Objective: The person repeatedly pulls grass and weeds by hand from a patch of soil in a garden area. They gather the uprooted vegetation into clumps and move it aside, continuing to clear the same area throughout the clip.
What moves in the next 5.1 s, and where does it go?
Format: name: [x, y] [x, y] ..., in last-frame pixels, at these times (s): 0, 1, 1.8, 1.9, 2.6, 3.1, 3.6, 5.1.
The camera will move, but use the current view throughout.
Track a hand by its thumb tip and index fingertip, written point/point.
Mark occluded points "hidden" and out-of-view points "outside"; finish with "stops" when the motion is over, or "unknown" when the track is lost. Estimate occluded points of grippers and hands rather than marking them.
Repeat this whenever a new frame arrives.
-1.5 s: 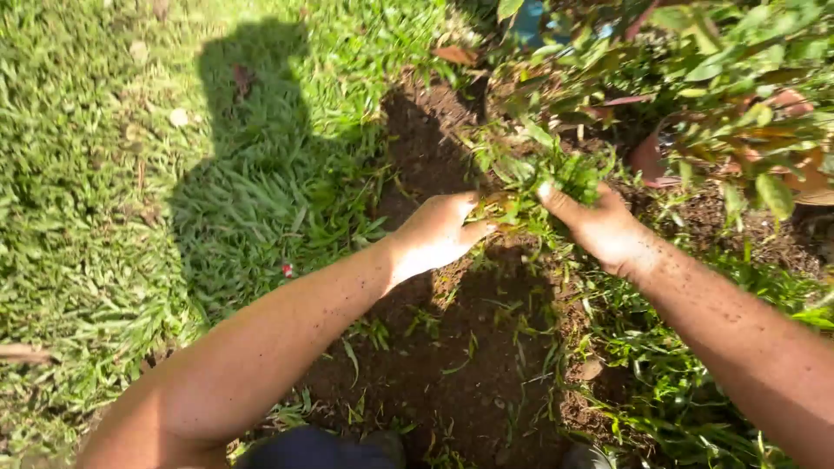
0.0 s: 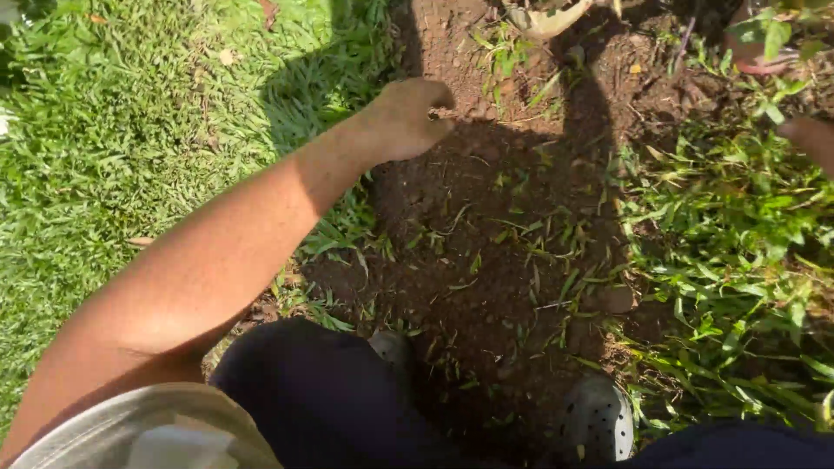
red and white wrapper: [317, 183] [317, 183] [317, 183] [317, 183] [317, 183] hidden hidden [336, 166]
small tuft of grass: hidden [366, 194] [372, 234] [384, 240] hidden hidden hidden hidden
left hand: [454, 124]/[451, 106] [335, 204]/[334, 215] [337, 213]/[333, 229] [335, 214]/[332, 231] [308, 210]/[313, 228] [274, 188]/[292, 160] [297, 168]/[289, 145] [298, 165]/[299, 149]
right hand: [735, 177]/[747, 132] [376, 232]/[357, 204] [371, 236]/[379, 242] [382, 240]/[392, 248] unknown

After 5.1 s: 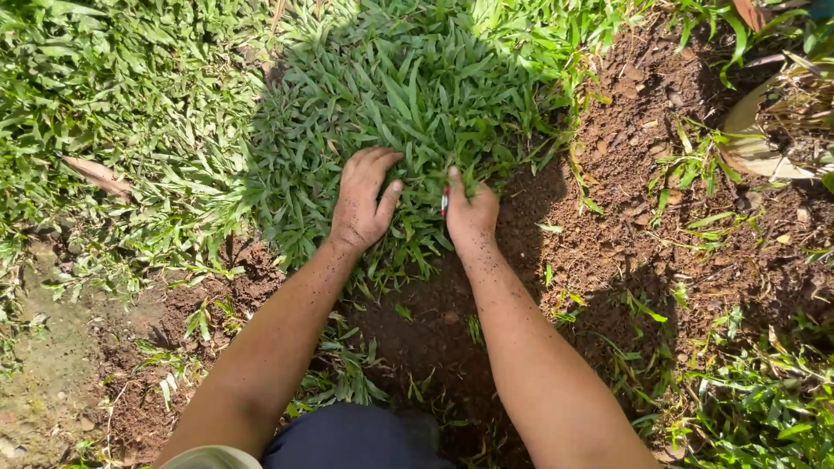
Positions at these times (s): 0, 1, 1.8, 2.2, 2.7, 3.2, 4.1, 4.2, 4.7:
red and white wrapper: [444, 202] outside [783, 276] [787, 298] outside outside [804, 461] [804, 461] hidden
clump of long-bladed grass: [476, 167] [811, 201] outside outside outside outside hidden hidden hidden
left hand: [399, 181]/[401, 155] [473, 220]/[460, 173] [797, 312]/[772, 209] [731, 257]/[725, 248] [828, 336]/[824, 226] [809, 331]/[823, 339] [339, 318]/[311, 269] [368, 293]/[308, 237] [354, 238]/[330, 205]
right hand: [451, 175]/[445, 205] [815, 200]/[779, 211] outside outside outside outside [418, 314]/[452, 228] [409, 312]/[451, 227] [377, 280]/[415, 194]

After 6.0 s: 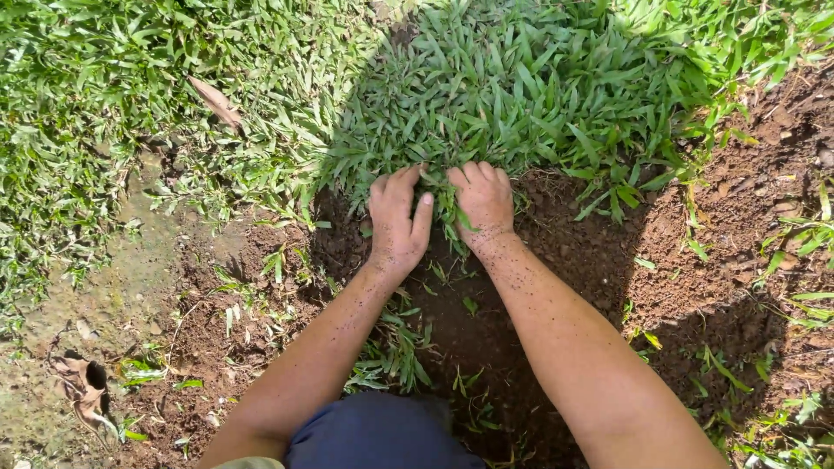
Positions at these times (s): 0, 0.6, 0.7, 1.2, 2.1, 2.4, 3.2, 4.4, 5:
clump of grass with roots: [446, 195] [469, 209] [470, 204] [555, 283] outside outside outside hidden hidden
left hand: [428, 195]/[422, 169] [462, 210]/[457, 182] [461, 204]/[456, 193] [525, 278]/[535, 247] outside outside [639, 388]/[609, 328] [574, 358]/[566, 349] [643, 331]/[612, 337]
right hand: [470, 200]/[450, 180] [452, 211]/[456, 196] [453, 209]/[454, 190] [534, 263]/[538, 281] outside outside outside [714, 391]/[718, 350] [672, 319]/[671, 319]

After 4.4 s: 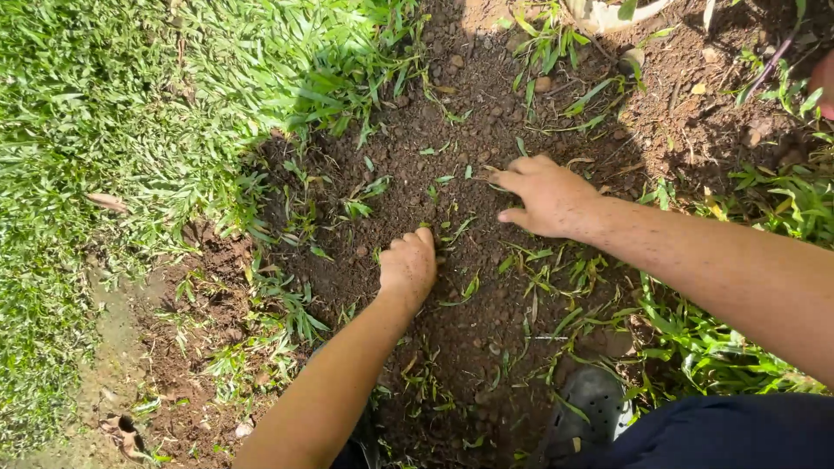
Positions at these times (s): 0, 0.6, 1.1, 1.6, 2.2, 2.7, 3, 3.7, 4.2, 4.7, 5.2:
thin weed sprigs: hidden [411, 184] [456, 173] hidden hidden hidden hidden hidden hidden hidden hidden
bunch of thin grass stems: hidden hidden hidden hidden [538, 200] [516, 183] [509, 185] [499, 167] [519, 214] [513, 200] [506, 189]
left hand: [426, 252]/[418, 249] [409, 196]/[407, 215] [465, 188]/[452, 205] [526, 295]/[533, 251] [529, 211]/[525, 217] [506, 200]/[493, 174] [481, 195]/[477, 194] [510, 201]/[505, 203] [512, 248]/[496, 193] [477, 224]/[489, 198] [487, 215]/[491, 207]
right hand: [500, 216]/[497, 183] [464, 179]/[470, 180] [462, 185]/[464, 164] [584, 210]/[590, 201] [541, 280]/[538, 260] [569, 220]/[579, 233] [609, 172]/[615, 180] [588, 187]/[597, 184] [564, 198]/[580, 203] [629, 136]/[634, 138] [617, 213]/[616, 191]

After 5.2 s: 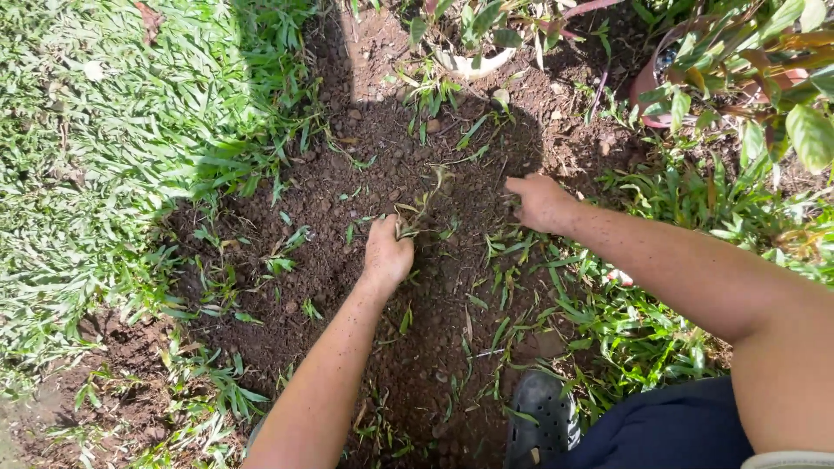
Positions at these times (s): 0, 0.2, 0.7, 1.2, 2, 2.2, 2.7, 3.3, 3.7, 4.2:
bunch of thin grass stems: [417, 215] [442, 204] hidden hidden hidden hidden hidden hidden hidden hidden
small leafy weed tuft: [430, 94] [430, 94] [430, 94] [430, 94] [430, 94] [430, 94] [417, 96] [428, 95] [483, 104] hidden
left hand: [405, 243]/[407, 234] [453, 238]/[456, 230] [525, 253]/[497, 234] [551, 260]/[548, 269] [447, 228]/[442, 218] [441, 202]/[436, 192] [417, 235]/[411, 224] [413, 239]/[412, 228] [425, 243]/[421, 233] [435, 211]/[427, 202]
right hand: [514, 220]/[509, 201] [566, 223]/[555, 193] [642, 182]/[651, 154] [519, 165]/[523, 160] [467, 151]/[475, 151] [459, 125]/[455, 109] [456, 111]/[435, 84] [448, 85]/[451, 99] [504, 136]/[506, 121] [446, 105]/[461, 114]

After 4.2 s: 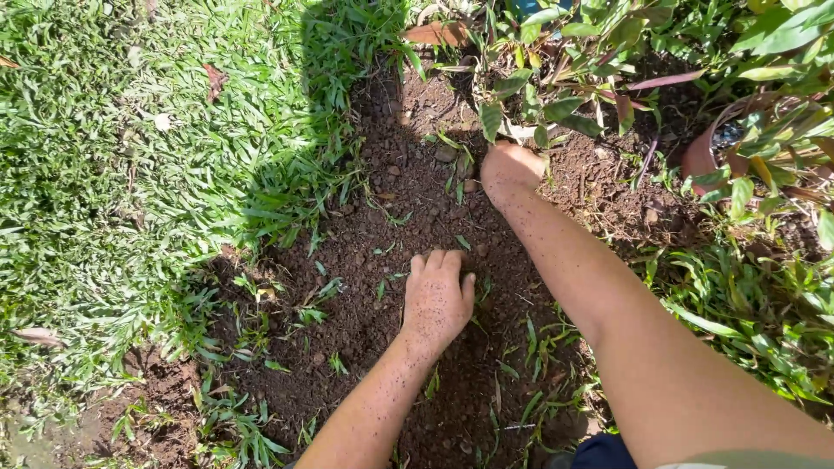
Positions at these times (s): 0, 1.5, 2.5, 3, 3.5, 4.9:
left hand: [471, 275]/[463, 263] [501, 257]/[492, 252] [619, 352]/[623, 321] [528, 258]/[539, 181] [530, 256]/[542, 182] [208, 291]/[165, 271]
right hand: [487, 162]/[501, 170] [553, 185]/[554, 190] [623, 245]/[628, 235] [642, 104]/[638, 102] [591, 169]/[608, 178] [287, 291]/[293, 298]

